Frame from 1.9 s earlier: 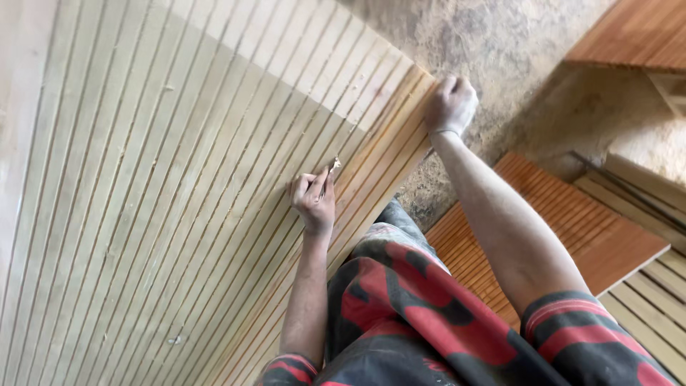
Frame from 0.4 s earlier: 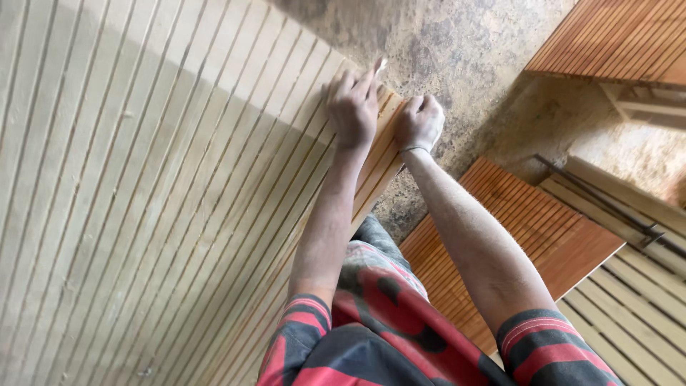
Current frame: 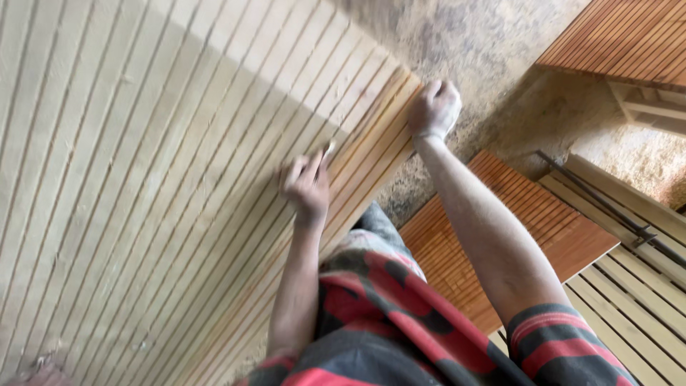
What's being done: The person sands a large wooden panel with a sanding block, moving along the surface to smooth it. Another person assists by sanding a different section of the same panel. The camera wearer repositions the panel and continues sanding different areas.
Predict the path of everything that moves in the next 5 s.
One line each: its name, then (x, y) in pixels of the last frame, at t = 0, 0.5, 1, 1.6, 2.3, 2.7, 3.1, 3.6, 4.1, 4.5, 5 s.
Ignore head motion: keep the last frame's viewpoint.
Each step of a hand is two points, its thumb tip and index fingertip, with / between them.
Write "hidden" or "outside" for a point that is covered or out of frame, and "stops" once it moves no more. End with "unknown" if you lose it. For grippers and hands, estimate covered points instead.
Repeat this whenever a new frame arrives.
small folded piece of sandpaper: (326, 152) (318, 161) (344, 121) (331, 141) (334, 139) (333, 130) (343, 119) (330, 131) (348, 112) (316, 163) (297, 195)
left hand: (328, 149)/(326, 142) (316, 163)/(315, 156) (338, 136)/(335, 131) (325, 145)/(321, 141) (337, 141)/(332, 137) (332, 139)/(328, 137) (340, 132)/(336, 129) (333, 131)/(329, 127) (347, 125)/(343, 121) (319, 158)/(316, 150) (296, 194)/(294, 189)

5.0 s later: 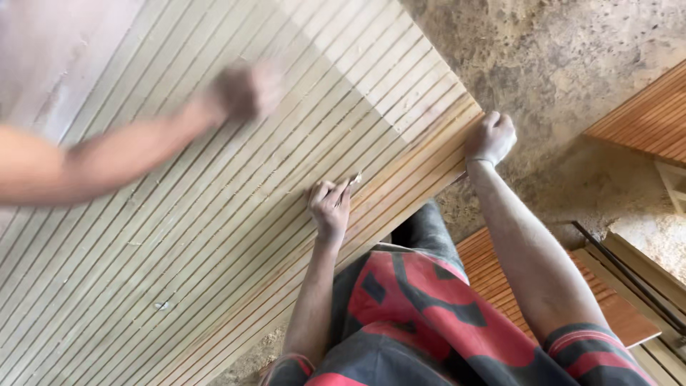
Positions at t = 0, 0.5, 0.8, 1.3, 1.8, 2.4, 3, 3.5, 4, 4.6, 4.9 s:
small folded piece of sandpaper: (353, 182) (442, 105) (384, 155) (449, 100) (444, 93) (468, 75) (506, 85) (426, 107) (415, 114) (434, 91) (408, 114)
left hand: (351, 182)/(352, 176) (433, 111)/(432, 105) (387, 152)/(387, 144) (440, 108)/(443, 101) (432, 104)/(434, 105) (470, 82)/(473, 69) (508, 88)/(492, 76) (317, 234)/(303, 250) (322, 229)/(304, 247) stops
right hand: (497, 112)/(489, 123) (503, 108)/(492, 122) (502, 110)/(495, 119) (525, 82)/(516, 86) (535, 107)/(523, 116) (520, 26)/(512, 25) (517, 80)/(487, 66) (440, 97)/(433, 94) (422, 103)/(416, 104) (423, 99)/(432, 95) (405, 115)/(411, 110)

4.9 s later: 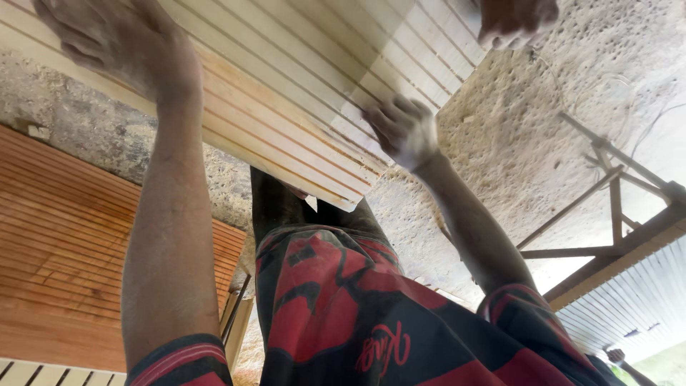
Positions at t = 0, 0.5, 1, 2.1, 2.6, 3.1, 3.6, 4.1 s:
small folded piece of sandpaper: (369, 116) (374, 112) (383, 113) (386, 132) (308, 66) (225, 25) (289, 62) outside
left hand: (133, 2)/outside (138, 6)/outside (139, 8)/outside (121, 5)/outside (107, 3)/outside outside outside outside
right hand: (369, 113)/(373, 118) (373, 115)/(370, 111) (390, 128)/(382, 123) (376, 126)/(390, 134) (307, 78)/(307, 70) (229, 28)/(213, 21) (288, 57)/(282, 54) outside

